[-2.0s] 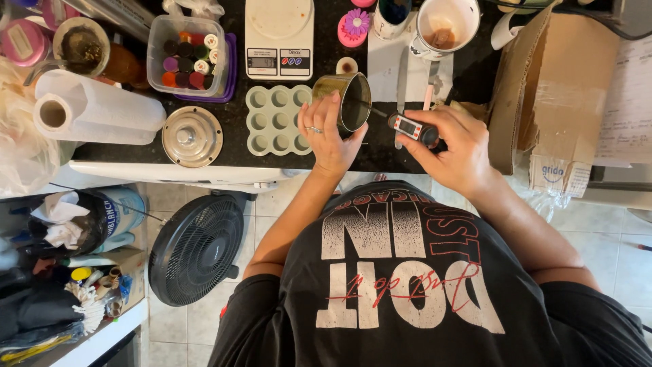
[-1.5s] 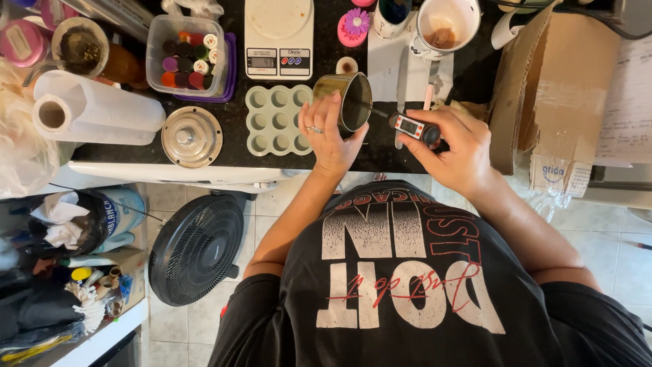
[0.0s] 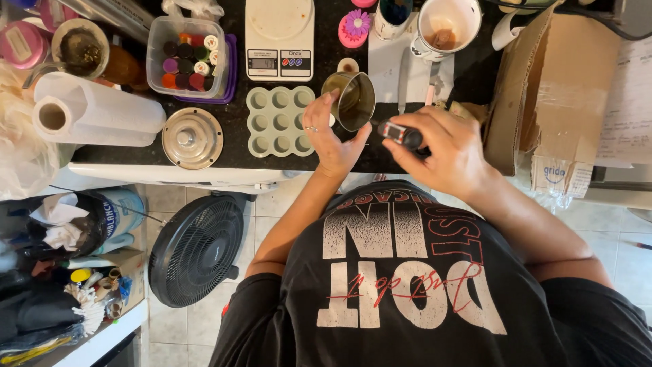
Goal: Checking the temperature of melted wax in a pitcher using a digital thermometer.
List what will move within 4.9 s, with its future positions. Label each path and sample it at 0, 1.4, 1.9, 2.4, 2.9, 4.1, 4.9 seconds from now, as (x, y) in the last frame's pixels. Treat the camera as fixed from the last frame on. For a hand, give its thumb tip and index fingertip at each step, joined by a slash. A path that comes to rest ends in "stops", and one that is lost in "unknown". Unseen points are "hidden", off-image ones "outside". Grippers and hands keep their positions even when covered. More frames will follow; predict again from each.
gold metal can pitcher: (348, 100) (343, 98) (343, 99) (343, 101) (343, 99) (375, 115) (361, 102)
digital probe thermometer: (397, 133) (418, 140) (413, 139) (422, 135) (423, 134) (415, 88) (429, 136)
left hand: (359, 112)/(326, 97) (362, 109)/(334, 96) (366, 111)/(336, 99) (368, 112)/(336, 99) (367, 111)/(337, 98) (387, 127)/(354, 99) (373, 115)/(360, 98)
right hand: (389, 135)/(390, 118) (410, 144)/(414, 121) (404, 144)/(408, 125) (416, 140)/(422, 119) (417, 139)/(422, 120) (415, 96)/(412, 82) (420, 143)/(431, 125)

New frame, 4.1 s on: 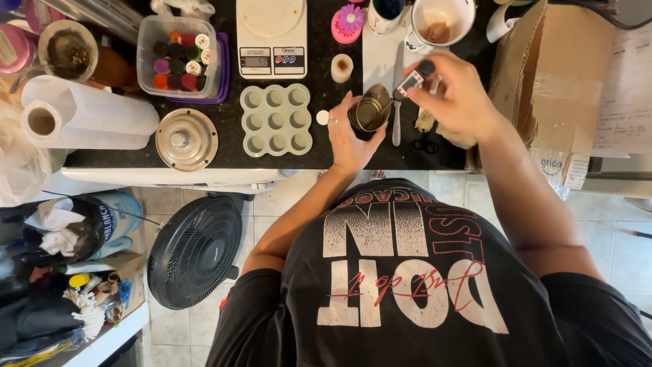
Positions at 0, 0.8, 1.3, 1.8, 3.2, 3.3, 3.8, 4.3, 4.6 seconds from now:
gold metal can pitcher: (371, 110) (356, 96) (333, 101) (275, 108) (251, 107) (251, 107) (247, 105) (249, 104) (253, 103)
digital probe thermometer: (411, 82) (426, 130) (407, 130) (352, 134) (325, 138) (327, 136) (335, 132) (322, 144) (325, 140)
left hand: (383, 121)/(350, 94) (368, 110)/(355, 93) (345, 114)/(325, 100) (294, 118)/(261, 111) (275, 119)/(235, 111) (275, 119)/(235, 111) (273, 115)/(231, 110) (275, 115)/(232, 109) (281, 119)/(238, 109)
right hand: (411, 89)/(407, 75) (417, 136)/(427, 118) (399, 135)/(408, 118) (344, 140)/(349, 124) (318, 139)/(323, 123) (319, 141)/(324, 124) (331, 136)/(335, 119) (318, 144)/(320, 126) (320, 148)/(321, 128)

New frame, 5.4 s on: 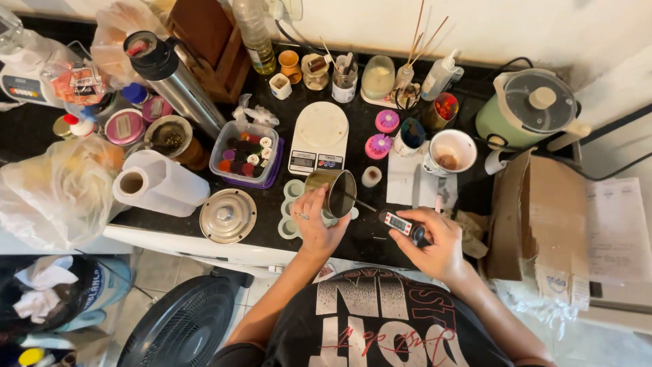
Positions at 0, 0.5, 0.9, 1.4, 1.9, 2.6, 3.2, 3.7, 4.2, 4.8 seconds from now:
gold metal can pitcher: (332, 192) (343, 194) (345, 203) (347, 204) (346, 201) (366, 174) (369, 174) (369, 178) (393, 185) (394, 188)
digital probe thermometer: (399, 224) (420, 226) (426, 236) (428, 247) (431, 244) (466, 216) (465, 211) (488, 155) (489, 133) (486, 151)
left hand: (343, 204)/(322, 189) (356, 206)/(332, 194) (360, 213)/(333, 204) (366, 214)/(336, 208) (367, 213)/(335, 204) (386, 189)/(354, 177) (388, 187)/(359, 179) (382, 189)/(354, 185) (395, 205)/(365, 161) (396, 209)/(364, 164)
right hand: (394, 232)/(399, 216) (415, 231)/(420, 215) (417, 243)/(424, 227) (422, 252)/(429, 234) (420, 247)/(428, 231) (454, 219)/(470, 200) (454, 216)/(471, 196) (488, 165)/(479, 145) (490, 148)/(468, 121) (487, 168)/(464, 140)

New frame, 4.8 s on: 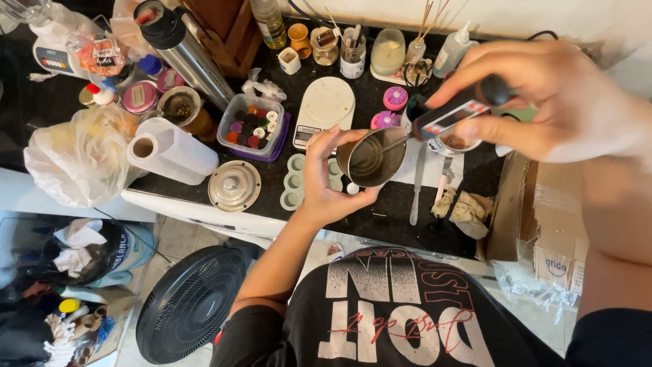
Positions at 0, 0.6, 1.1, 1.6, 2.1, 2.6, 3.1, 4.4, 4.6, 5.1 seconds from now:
gold metal can pitcher: (372, 156) (366, 161) (368, 167) (365, 162) (362, 155) (361, 156) (364, 155) (360, 153) (355, 151) (354, 146)
digital probe thermometer: (455, 116) (452, 89) (457, 98) (452, 106) (428, 154) (426, 160) (429, 161) (432, 183) (424, 203) (450, 178)
left hand: (376, 178)/(340, 129) (378, 183)/(327, 124) (379, 193)/(328, 130) (381, 184)/(332, 132) (376, 179)/(341, 151) (375, 176)/(344, 151) (375, 174)/(347, 151) (377, 173)/(344, 152) (376, 167)/(350, 154) (377, 163)/(353, 151)
right hand: (455, 134)/(434, 105) (434, 115)/(421, 88) (440, 120)/(426, 95) (434, 132)/(427, 105) (415, 169)/(412, 139) (413, 175)/(414, 146) (411, 173)/(417, 149) (407, 192)/(425, 168) (404, 200)/(410, 183) (420, 185)/(430, 167)

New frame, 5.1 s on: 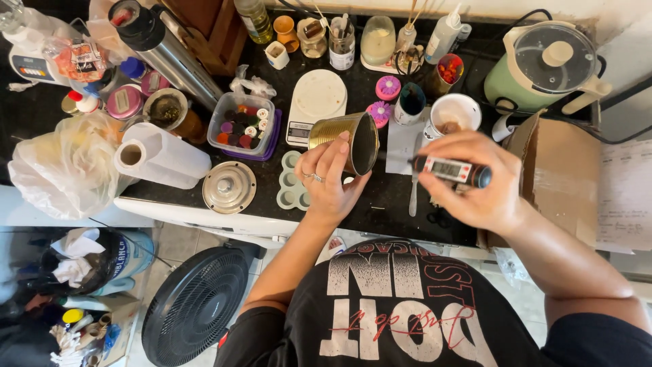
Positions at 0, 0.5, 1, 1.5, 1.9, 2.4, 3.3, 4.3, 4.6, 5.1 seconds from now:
gold metal can pitcher: (346, 142) (348, 142) (350, 142) (349, 141) (349, 142) (348, 141) (350, 140) (351, 139) (356, 142) (373, 149)
digital probe thermometer: (447, 169) (440, 171) (443, 175) (435, 172) (433, 175) (433, 178) (435, 171) (436, 168) (434, 176) (464, 177)
left hand: (371, 157)/(346, 147) (372, 157)/(345, 147) (372, 157)/(344, 148) (373, 157)/(343, 146) (372, 156)/(342, 145) (373, 157)/(341, 144) (373, 156)/(341, 144) (375, 156)/(344, 143) (379, 159)/(349, 144) (397, 165)/(366, 153)
right hand: (416, 178)/(426, 159) (416, 175)/(426, 158) (414, 176)/(424, 159) (412, 176)/(420, 158) (411, 176)/(416, 160) (408, 181)/(415, 164) (413, 175)/(418, 157) (416, 175)/(421, 155) (417, 175)/(421, 156) (442, 182)/(448, 161)

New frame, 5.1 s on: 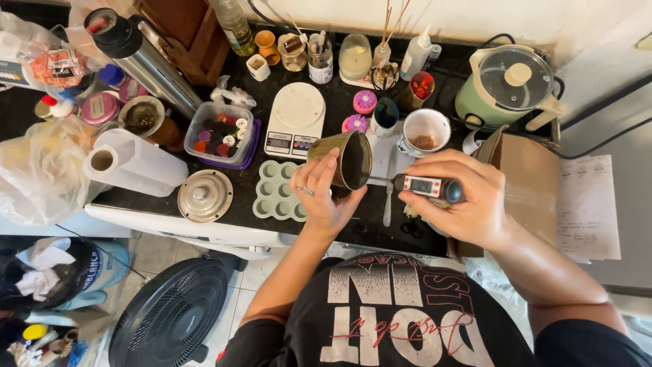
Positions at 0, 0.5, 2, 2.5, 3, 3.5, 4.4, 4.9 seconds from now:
gold metal can pitcher: (342, 159) (323, 156) (324, 160) (326, 165) (318, 156) (329, 137) (336, 142) (334, 146)
digital probe thermometer: (422, 186) (409, 189) (413, 200) (416, 196) (430, 145) (405, 143) (400, 152) (396, 163)
left hand: (366, 175)/(334, 162) (347, 173)/(311, 159) (348, 177)/(305, 162) (350, 183)/(309, 167) (343, 173)/(297, 160) (341, 152)/(319, 136) (346, 158)/(325, 140) (347, 161)/(318, 144)
right hand: (403, 190)/(407, 170) (385, 192)/(393, 173) (385, 200)/(395, 181) (394, 193)/(402, 176) (415, 161)/(408, 138) (383, 156)/(387, 133) (376, 158)/(382, 138) (376, 165)/(380, 146)

